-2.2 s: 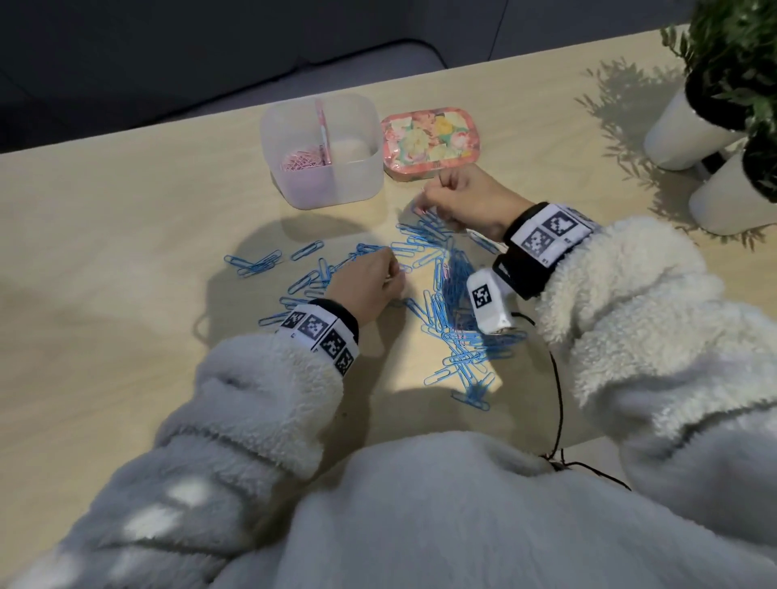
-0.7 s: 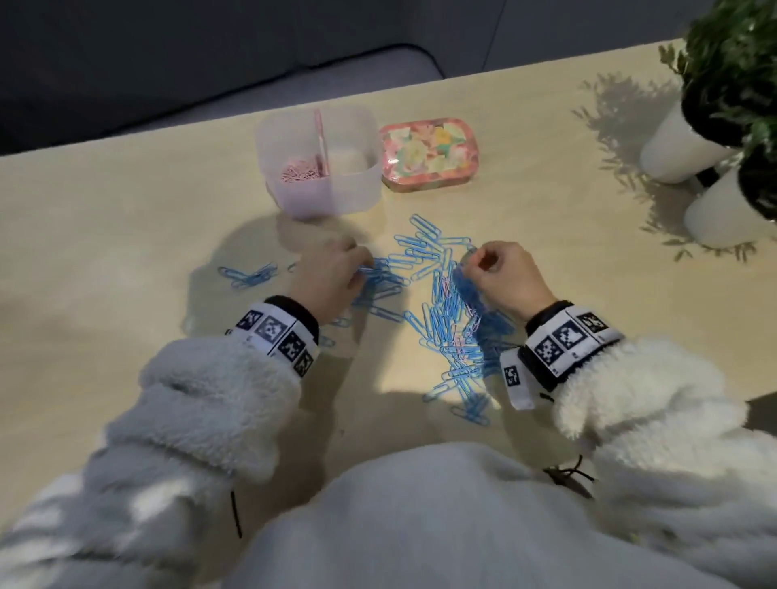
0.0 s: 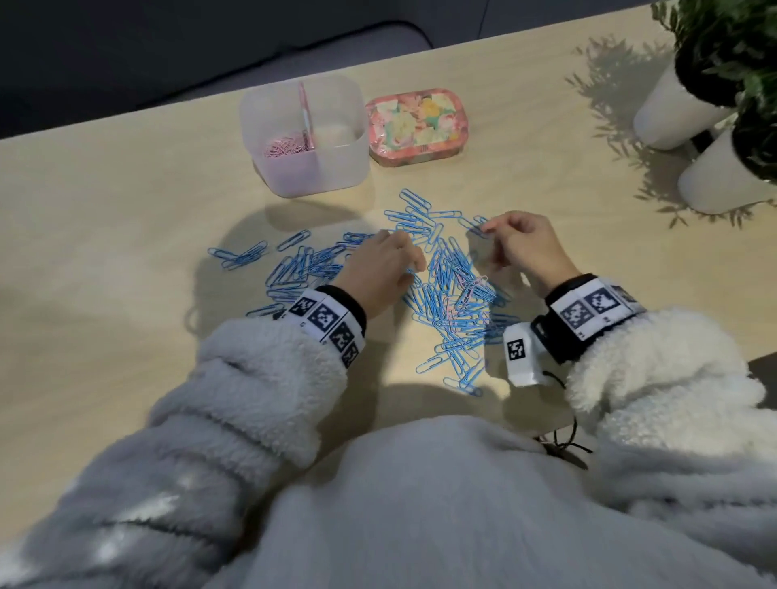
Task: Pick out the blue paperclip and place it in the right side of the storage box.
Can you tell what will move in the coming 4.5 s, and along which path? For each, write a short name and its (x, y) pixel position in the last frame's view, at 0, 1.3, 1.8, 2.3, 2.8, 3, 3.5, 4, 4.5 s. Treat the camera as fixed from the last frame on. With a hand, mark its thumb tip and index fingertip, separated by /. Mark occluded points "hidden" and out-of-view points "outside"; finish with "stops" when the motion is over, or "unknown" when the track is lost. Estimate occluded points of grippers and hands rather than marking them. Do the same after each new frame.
left hand: (410, 276)/(417, 269) (428, 259)/(413, 251) (388, 237)/(393, 229) (398, 258)/(405, 241) (396, 248)/(401, 245) (423, 258)/(417, 253) (425, 259)/(437, 257) (448, 308)/(443, 303) (423, 296)/(421, 292)
right hand: (501, 233)/(484, 235) (471, 266)/(461, 267) (509, 239)/(496, 242) (455, 277)/(460, 278) (496, 258)/(487, 259) (484, 260)/(470, 253) (529, 245)/(531, 248) (478, 323)/(496, 321) (507, 273)/(504, 265)

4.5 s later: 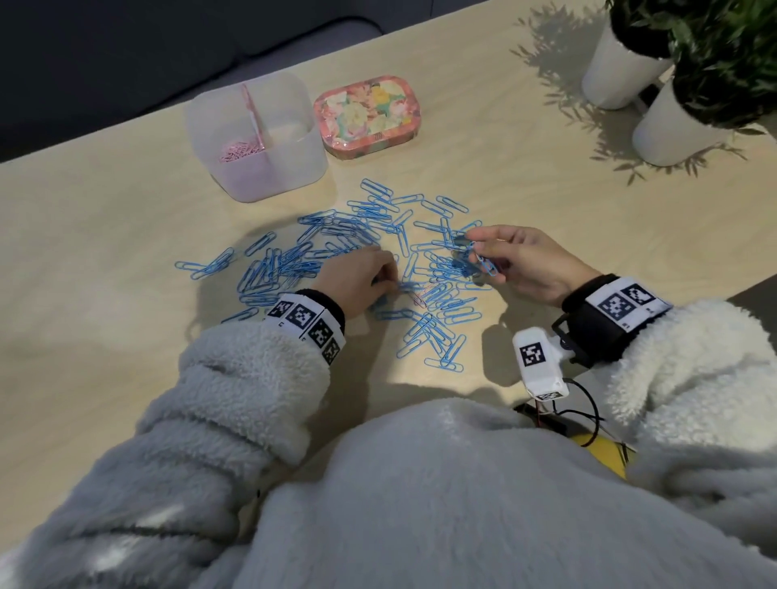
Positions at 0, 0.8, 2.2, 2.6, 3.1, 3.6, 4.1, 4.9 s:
pink paperclips: hidden hidden (514, 241) (496, 229) (471, 213) (274, 106) hidden hidden
left hand: (394, 281)/(392, 278) (403, 268)/(409, 269) (428, 242)/(417, 273) (440, 275)/(429, 276) (224, 109)/(238, 106) (204, 83)/(215, 91) (218, 274)/(205, 260) (300, 308)/(290, 271)
right hand: (472, 247)/(467, 240) (493, 228)/(481, 231) (515, 226)/(516, 229) (487, 272)/(499, 275) (475, 216)/(474, 216) (272, 93)/(254, 87) (208, 59)/(202, 72) (422, 269)/(412, 254)

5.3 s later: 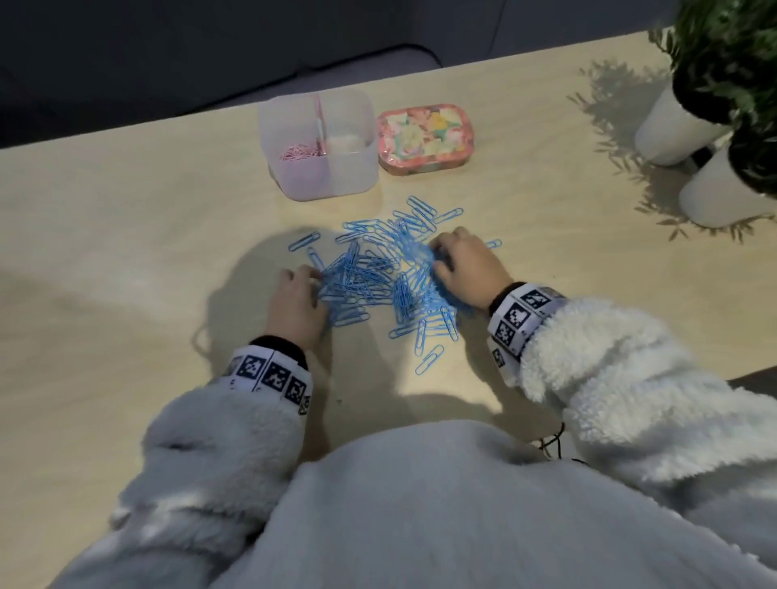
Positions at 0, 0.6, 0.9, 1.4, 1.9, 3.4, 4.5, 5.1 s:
bunch of blue paperclips: hidden (369, 237) (366, 257) (380, 194) (346, 138) (346, 138) (346, 138) hidden
bunch of blue paperclips: hidden hidden (350, 263) (341, 246) (334, 145) hidden hidden hidden
bunch of blue paperclips: hidden hidden hidden hidden hidden hidden (367, 241) (329, 98)
left hand: (324, 302)/(319, 277) (359, 279)/(339, 239) (353, 271)/(347, 255) (333, 254)/(333, 245) (338, 154)/(334, 147) (388, 295)/(390, 248) (356, 249)/(353, 242) (336, 117)/(322, 116)
right hand: (437, 266)/(432, 253) (357, 249)/(368, 226) (368, 259)/(362, 250) (372, 188)/(378, 186) (351, 101)/(352, 108) (462, 263)/(485, 252) (380, 130)/(384, 127) (357, 92)/(354, 109)

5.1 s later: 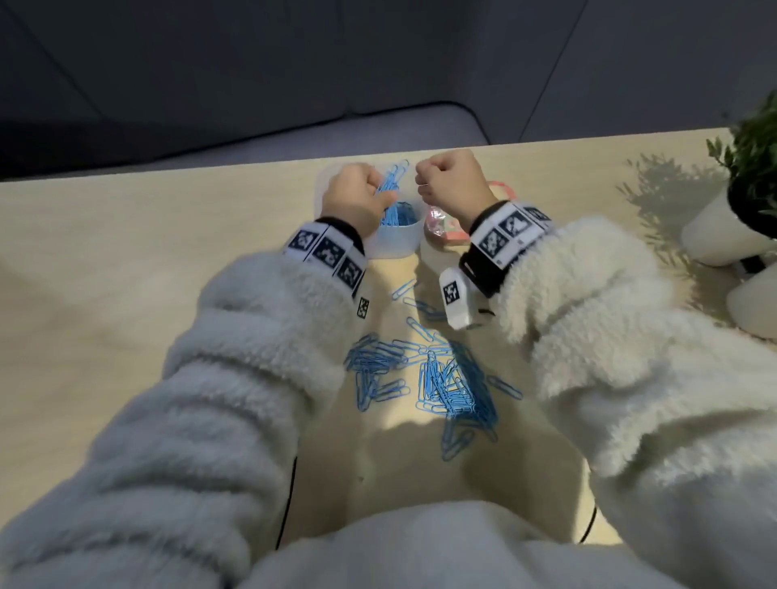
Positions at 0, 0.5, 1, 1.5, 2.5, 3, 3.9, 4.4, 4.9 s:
bunch of blue paperclips: hidden hidden hidden hidden (409, 292) (394, 209) hidden hidden hidden
bunch of blue paperclips: hidden hidden hidden hidden (388, 344) (386, 339) (374, 296) (414, 189) hidden
left hand: (395, 193)/(383, 193) (401, 197)/(395, 201) (379, 394)/(359, 350) (376, 391)/(364, 331) (379, 347)/(372, 343) (378, 347)/(375, 334) (361, 305)/(362, 302) (395, 197)/(387, 191) (370, 340)/(364, 323)
right hand: (418, 172)/(414, 188) (491, 353)/(503, 327) (437, 416)/(453, 346) (389, 318)/(398, 305) (414, 295)/(410, 287) (391, 186)/(401, 180) (415, 356)/(404, 354) (423, 359)/(415, 348) (420, 346)/(410, 342)

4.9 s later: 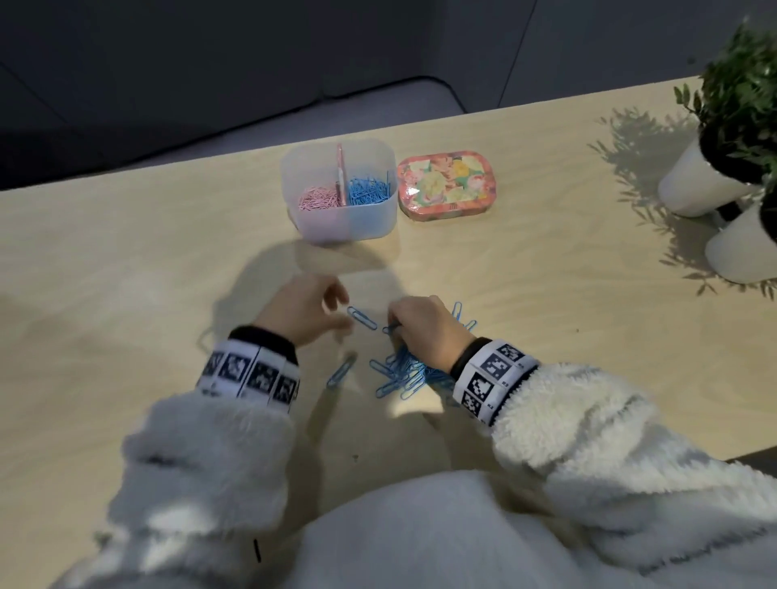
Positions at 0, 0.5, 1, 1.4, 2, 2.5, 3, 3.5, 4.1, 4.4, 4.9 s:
blue paperclip: (340, 373) (352, 372) (349, 355) hidden hidden hidden hidden hidden hidden hidden hidden
bunch of blue paperclips: (392, 329) (363, 162) hidden hidden hidden hidden hidden hidden hidden hidden hidden
bunch of blue paperclips: hidden hidden hidden (421, 335) (405, 327) (397, 205) (364, 187) hidden hidden hidden hidden
bunch of blue paperclips: hidden hidden hidden (392, 336) (383, 334) (383, 329) (369, 285) (371, 170) hidden hidden hidden
blue paperclip: hidden hidden hidden hidden hidden hidden hidden (405, 244) (373, 265) (361, 317) hidden
left hand: (351, 322)/(343, 306) (348, 379)/(350, 367) (369, 361)/(350, 304) (383, 350)/(388, 320) (384, 340)/(380, 318) (379, 330)/(375, 328) (369, 280)/(368, 279) (370, 158)/(363, 151) (342, 357)/(343, 342) (357, 350)/(352, 341) (371, 344)/(366, 333)
right hand: (402, 324)/(393, 321) (365, 163)/(370, 170) (460, 388)/(447, 307) (414, 363)/(411, 310) (415, 333)/(408, 326) (385, 211)/(391, 206) (375, 151)/(368, 154) (441, 240)/(427, 241) (384, 273)/(381, 276) (382, 336)/(379, 329) (397, 335)/(390, 331)

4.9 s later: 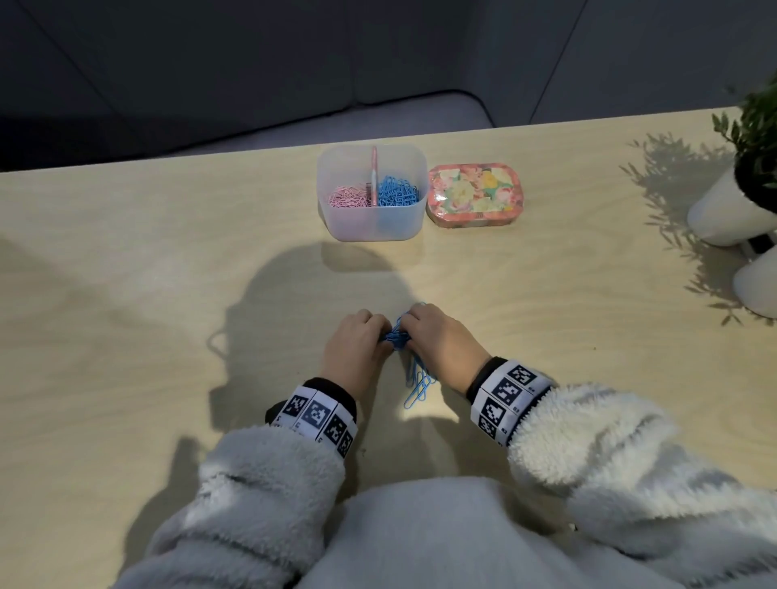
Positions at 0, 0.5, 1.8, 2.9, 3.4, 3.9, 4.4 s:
bunch of blue paperclips: (391, 336) (385, 340) (405, 189) hidden hidden hidden hidden
bunch of blue paperclips: hidden hidden hidden (431, 360) (428, 352) (445, 275) (397, 187)
left hand: (388, 342)/(384, 331) (372, 338)/(369, 334) (407, 189)/(391, 183) (418, 376)/(408, 347) (405, 359)/(397, 339) (402, 351)/(395, 337) (391, 386)/(387, 364)
right hand: (414, 336)/(408, 332) (421, 332)/(422, 329) (503, 330)/(501, 340) (428, 389)/(415, 339) (442, 359)/(433, 355) (436, 275)/(445, 266) (400, 165)/(405, 164)

